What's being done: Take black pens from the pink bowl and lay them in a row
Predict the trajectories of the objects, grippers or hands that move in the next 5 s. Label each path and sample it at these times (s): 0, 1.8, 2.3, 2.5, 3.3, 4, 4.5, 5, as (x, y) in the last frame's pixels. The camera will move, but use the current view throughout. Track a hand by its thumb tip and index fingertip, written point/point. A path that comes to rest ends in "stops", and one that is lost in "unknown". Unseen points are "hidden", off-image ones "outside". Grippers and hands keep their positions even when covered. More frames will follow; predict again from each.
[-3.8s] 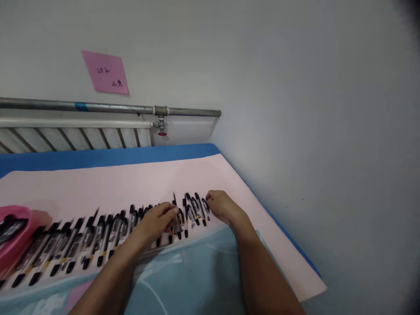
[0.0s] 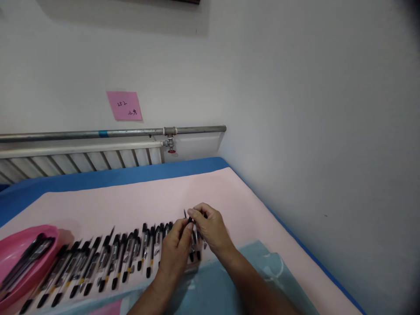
black pen: (188, 223) (189, 222) (187, 220) (189, 222) (193, 228) (197, 237) (222, 214) (222, 223)
thin pen refill: hidden hidden hidden hidden (212, 206) (198, 242) (235, 218) (229, 225)
left hand: (193, 223)/(195, 224) (191, 222)/(193, 230) (191, 220)/(192, 229) (191, 221)/(192, 230) (196, 227)/(191, 240) (191, 220)/(188, 232) (188, 218)/(192, 220) (189, 218)/(192, 222)
right hand: (190, 210)/(193, 217) (190, 211)/(190, 214) (191, 208)/(188, 211) (190, 209)/(193, 212) (222, 190)/(223, 193) (190, 215)/(193, 217) (221, 197)/(227, 199) (217, 208)/(221, 208)

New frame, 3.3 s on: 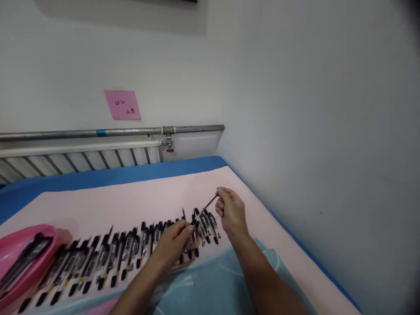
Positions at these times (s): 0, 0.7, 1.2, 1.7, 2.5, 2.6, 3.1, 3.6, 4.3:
black pen: (191, 226) (194, 235) (220, 212) (220, 221) stops
thin pen refill: (209, 204) (196, 239) (233, 216) (227, 223) (226, 225) (225, 223) (224, 222) (219, 216) (216, 216)
left hand: (194, 224)/(189, 237) (189, 218)/(186, 230) (186, 216)/(190, 218) (187, 216)/(190, 220) (192, 222)/(195, 226) (192, 222)/(195, 226) (193, 224)/(197, 228) stops
right hand: (220, 188)/(221, 191) (188, 213)/(191, 215) (219, 195)/(224, 197) (215, 206)/(219, 206) (218, 206)/(219, 208) (218, 204)/(218, 206) (215, 203)/(216, 204) (215, 198)/(214, 201) (211, 198)/(210, 202)

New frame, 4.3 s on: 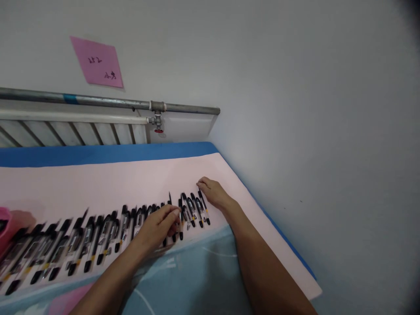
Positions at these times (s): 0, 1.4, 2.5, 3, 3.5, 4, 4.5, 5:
black pen: hidden hidden hidden hidden hidden (127, 252) (148, 263) (148, 268)
black pen cap: hidden hidden hidden hidden hidden (139, 227) (156, 255) (182, 244)
left hand: (179, 209)/(182, 216) (180, 215)/(182, 222) (131, 287)/(142, 280) outside outside (114, 256)/(126, 249) (148, 274)/(148, 281) (150, 277)/(161, 265)
right hand: (199, 183)/(198, 187) (212, 200)/(206, 193) (178, 283)/(174, 276) unknown

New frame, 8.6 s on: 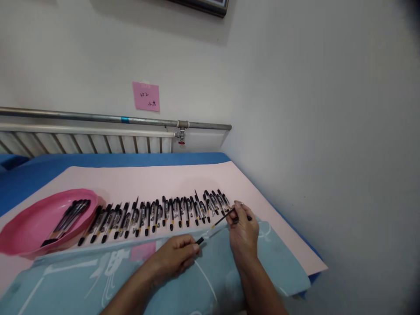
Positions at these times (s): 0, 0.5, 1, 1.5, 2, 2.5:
black pen: (196, 244) (184, 248) (156, 202) (152, 184) (151, 187) (147, 188)
thin pen refill: (222, 219) (190, 251) (159, 202) (154, 184) stops
black pen cap: (248, 216) (210, 227) (225, 212) (217, 217) (215, 219) (214, 220)
left hand: (200, 240)/(196, 251) (195, 232)/(195, 237) (166, 196)/(160, 197) (158, 174)/(155, 176) (156, 181)/(152, 182) (170, 196)/(170, 198)
right hand: (237, 201)/(238, 203) (194, 220)/(193, 222) (211, 204)/(210, 208) (206, 209)/(204, 212) (204, 211)/(202, 214) (203, 213)/(202, 217)

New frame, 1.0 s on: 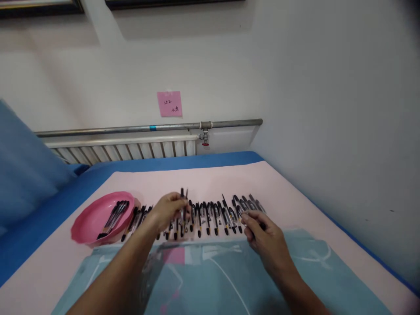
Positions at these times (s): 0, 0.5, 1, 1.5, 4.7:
black pen: (182, 208) (179, 188) (178, 191) stops
thin pen refill: (186, 207) (181, 188) stops
black pen cap: (261, 225) (251, 229) (249, 231) (247, 233) (180, 184)
left hand: (192, 202)/(186, 203) (184, 178)/(181, 180) (183, 185)/(179, 186) (196, 202)/(196, 204) (209, 262)/(209, 264)
right hand: (243, 214)/(241, 218) (236, 219)/(235, 221) (234, 221)/(232, 224) (233, 224)/(232, 227) (181, 186)/(181, 186)

